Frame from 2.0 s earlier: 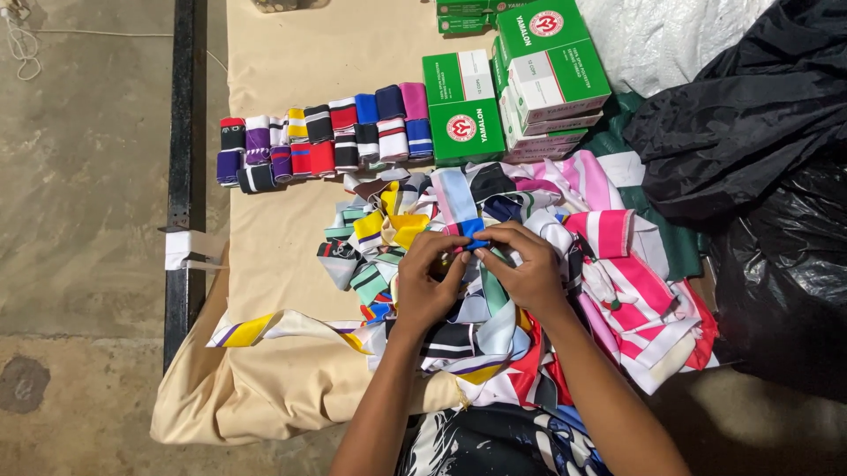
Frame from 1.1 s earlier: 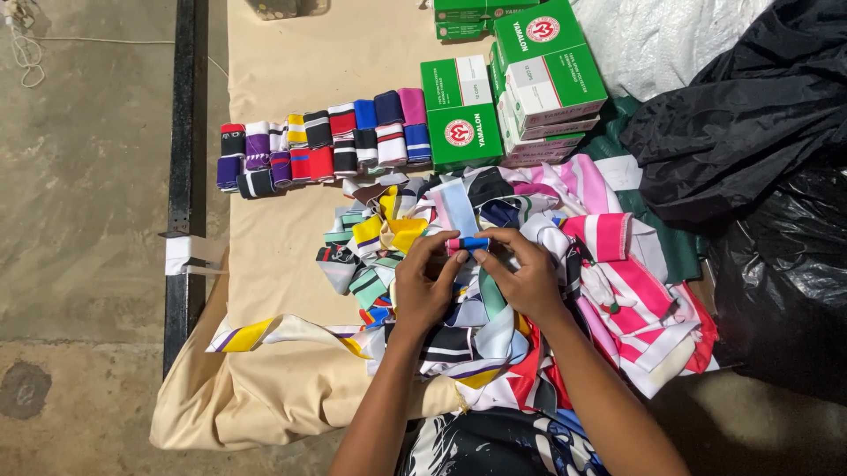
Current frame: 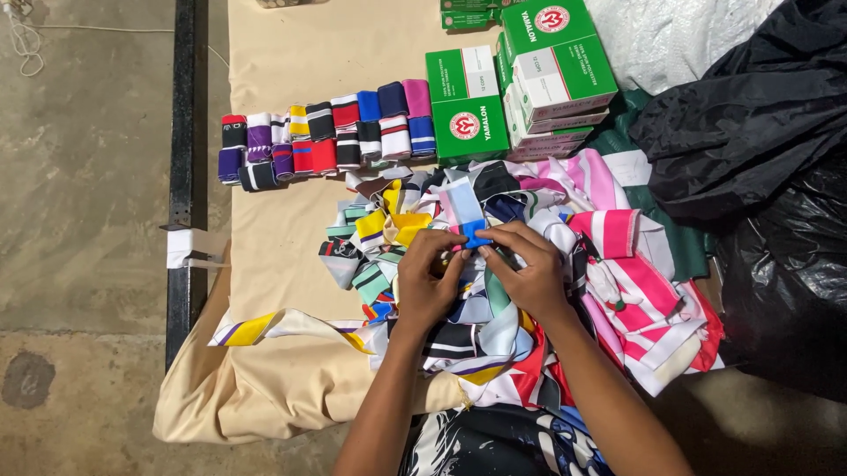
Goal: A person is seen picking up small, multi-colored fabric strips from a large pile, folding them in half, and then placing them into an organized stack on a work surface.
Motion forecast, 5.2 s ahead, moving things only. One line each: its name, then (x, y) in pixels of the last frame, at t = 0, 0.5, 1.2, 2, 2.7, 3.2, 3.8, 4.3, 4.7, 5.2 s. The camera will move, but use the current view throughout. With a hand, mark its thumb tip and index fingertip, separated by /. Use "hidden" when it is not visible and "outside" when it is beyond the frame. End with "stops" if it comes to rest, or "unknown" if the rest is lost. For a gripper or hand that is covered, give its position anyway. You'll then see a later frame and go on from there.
right hand: (482, 245)/(474, 233) (479, 254)/(472, 220) (484, 246)/(480, 238) (479, 244)/(481, 229) (483, 249)/(479, 242) (480, 246)/(473, 227) (477, 248)/(470, 232) (478, 248)/(473, 239) (481, 249)/(477, 237) (481, 251)/(469, 214)

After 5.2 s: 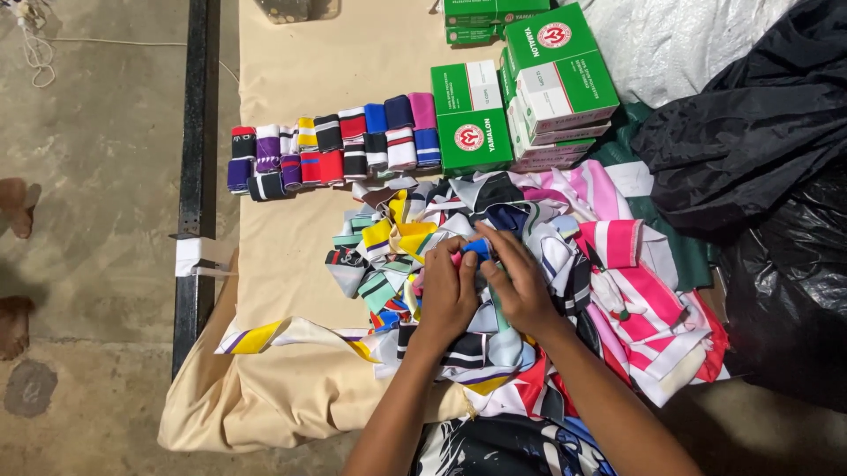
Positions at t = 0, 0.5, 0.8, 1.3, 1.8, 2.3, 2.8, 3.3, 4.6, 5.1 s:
blue and pink fabric strip: (475, 250) (472, 247) (476, 243) (477, 251) (475, 248) (477, 253) (471, 273) (473, 299) (311, 160) (310, 162)
left hand: (472, 255)/(468, 245) (454, 252)/(451, 234) (471, 255)/(466, 237) (466, 250)/(465, 240) (470, 254)/(465, 240) (471, 256)/(468, 244) (449, 249)/(484, 252) (463, 296)/(481, 277) (308, 166)/(307, 158) (343, 181)/(322, 156)
right hand: (487, 260)/(475, 224) (495, 252)/(497, 238) (492, 252)/(489, 234) (487, 257)/(487, 223) (480, 258)/(477, 238) (482, 263)/(479, 252) (485, 278)/(473, 266) (483, 288)/(463, 285) (493, 262)/(483, 252) (492, 262)/(482, 251)

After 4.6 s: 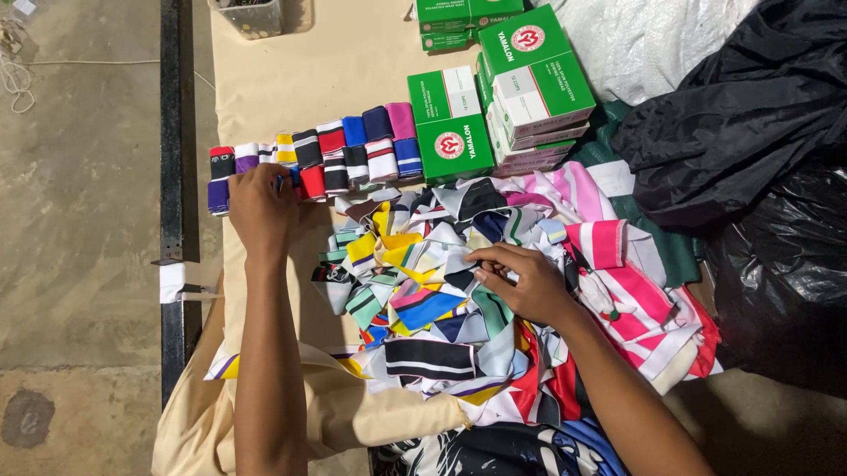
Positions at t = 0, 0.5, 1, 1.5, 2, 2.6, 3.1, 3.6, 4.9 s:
dark green and white fabric strip: (459, 272) (459, 272) (459, 272) (459, 272) (459, 272) (459, 272) (459, 272) (459, 272) (476, 267)
left hand: (287, 182)/(286, 174) (323, 197)/(301, 172) (414, 261)/(422, 245) (284, 237)/(282, 230) (267, 223)/(261, 213) (258, 231)/(241, 204) (261, 230)/(244, 197) (271, 224)/(246, 192) (475, 285)/(478, 265)
right hand: (478, 271)/(467, 261) (477, 271)/(466, 260) (478, 267)/(466, 256) (479, 266)/(465, 257) (477, 265)/(466, 256) (476, 266)/(464, 257) (477, 266)/(465, 256) (477, 266)/(466, 256) (498, 260)/(489, 261)

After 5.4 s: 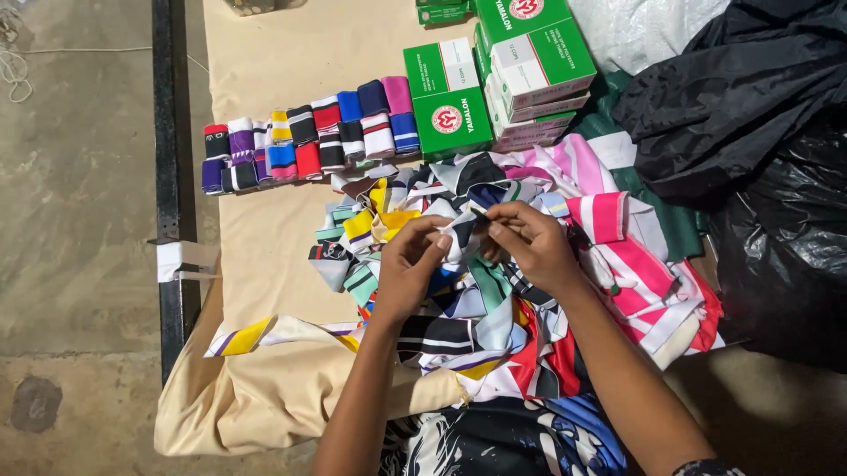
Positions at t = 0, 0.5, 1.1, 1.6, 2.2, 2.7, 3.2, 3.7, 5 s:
dark green and white fabric strip: (462, 227) (468, 250) (477, 225) (476, 226) (475, 224) (469, 225) stops
left hand: (447, 239)/(449, 220) (458, 253)/(470, 247) (471, 240)/(455, 194) (468, 241)/(458, 207) (462, 236)/(465, 223) (465, 235)/(462, 224) (461, 239)/(456, 229) (461, 237)/(458, 235) (465, 244)/(465, 222)
right hand: (491, 228)/(482, 218) (470, 256)/(463, 234) (489, 224)/(491, 220) (491, 225)/(496, 193) (478, 227)/(475, 212) (476, 229)/(474, 227) (473, 239)/(475, 208) (483, 226)/(475, 226) (474, 240)/(471, 227)

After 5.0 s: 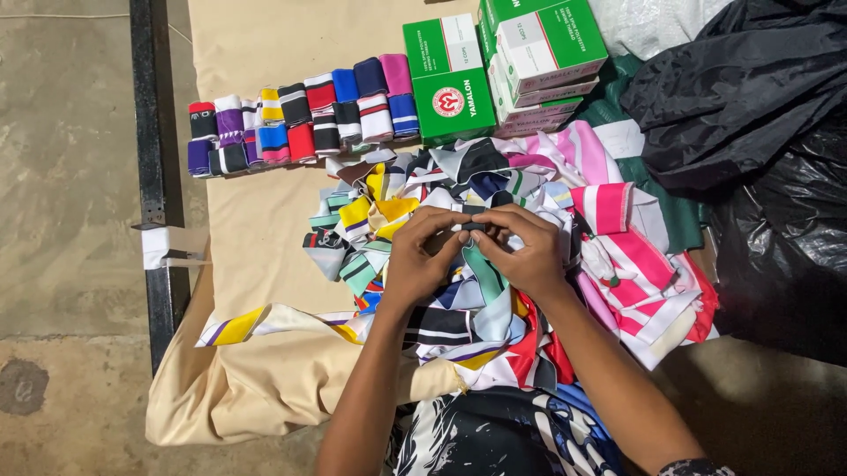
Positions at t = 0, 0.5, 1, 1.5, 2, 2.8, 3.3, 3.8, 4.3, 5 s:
dark green and white fabric strip: (471, 219) (472, 222) (467, 225) (466, 224) (466, 214) (478, 212) (480, 212) (476, 205) (479, 180) (491, 197)
left hand: (466, 235)/(467, 212) (461, 228)/(468, 213) (460, 228)/(464, 207) (458, 231)/(462, 212) (455, 215)/(444, 186) (470, 223)/(457, 196) (471, 223)/(461, 203) (460, 219)/(459, 201) (465, 205)/(459, 189) (483, 215)/(486, 196)
right hand: (476, 231)/(473, 217) (479, 223)/(475, 220) (477, 227)/(474, 220) (482, 227)/(478, 217) (485, 225)/(484, 213) (490, 217)/(495, 210) (493, 213)/(495, 209) (490, 217)/(483, 210) (498, 199)/(486, 199) (498, 212)/(495, 207)

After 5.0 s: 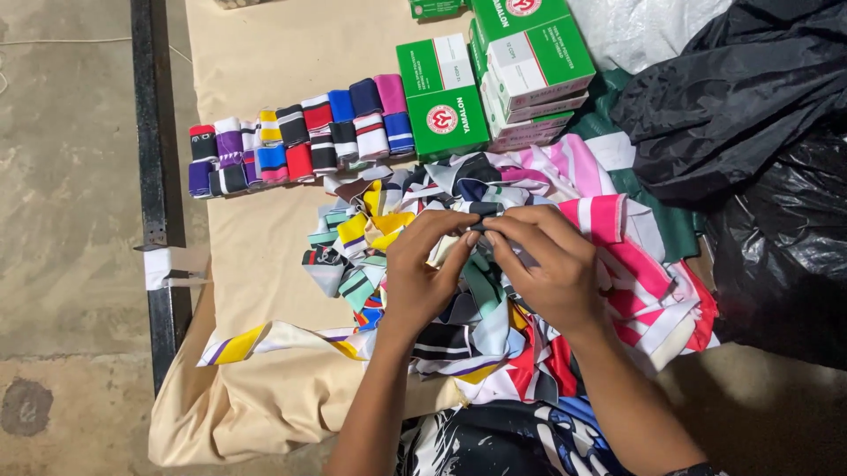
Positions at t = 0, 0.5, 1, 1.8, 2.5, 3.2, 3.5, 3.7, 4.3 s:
dark green and white fabric strip: (482, 214) (468, 234) (434, 227) (434, 233) (503, 212) (444, 234) (457, 233) stops
left hand: (475, 231)/(477, 213) (474, 245)/(472, 229) (403, 228)/(404, 218) (369, 254)/(362, 238) (356, 296)/(351, 273) (430, 245)/(427, 224) (449, 239)/(445, 212) (447, 242)/(438, 215) (441, 241)/(434, 228)
right hand: (489, 229)/(485, 224) (480, 232)/(474, 229) (483, 243)/(477, 229) (495, 225)/(494, 197) (545, 289)/(519, 278) (453, 244)/(441, 213) (473, 221)/(463, 212) (466, 229)/(459, 217) (460, 236)/(464, 207)

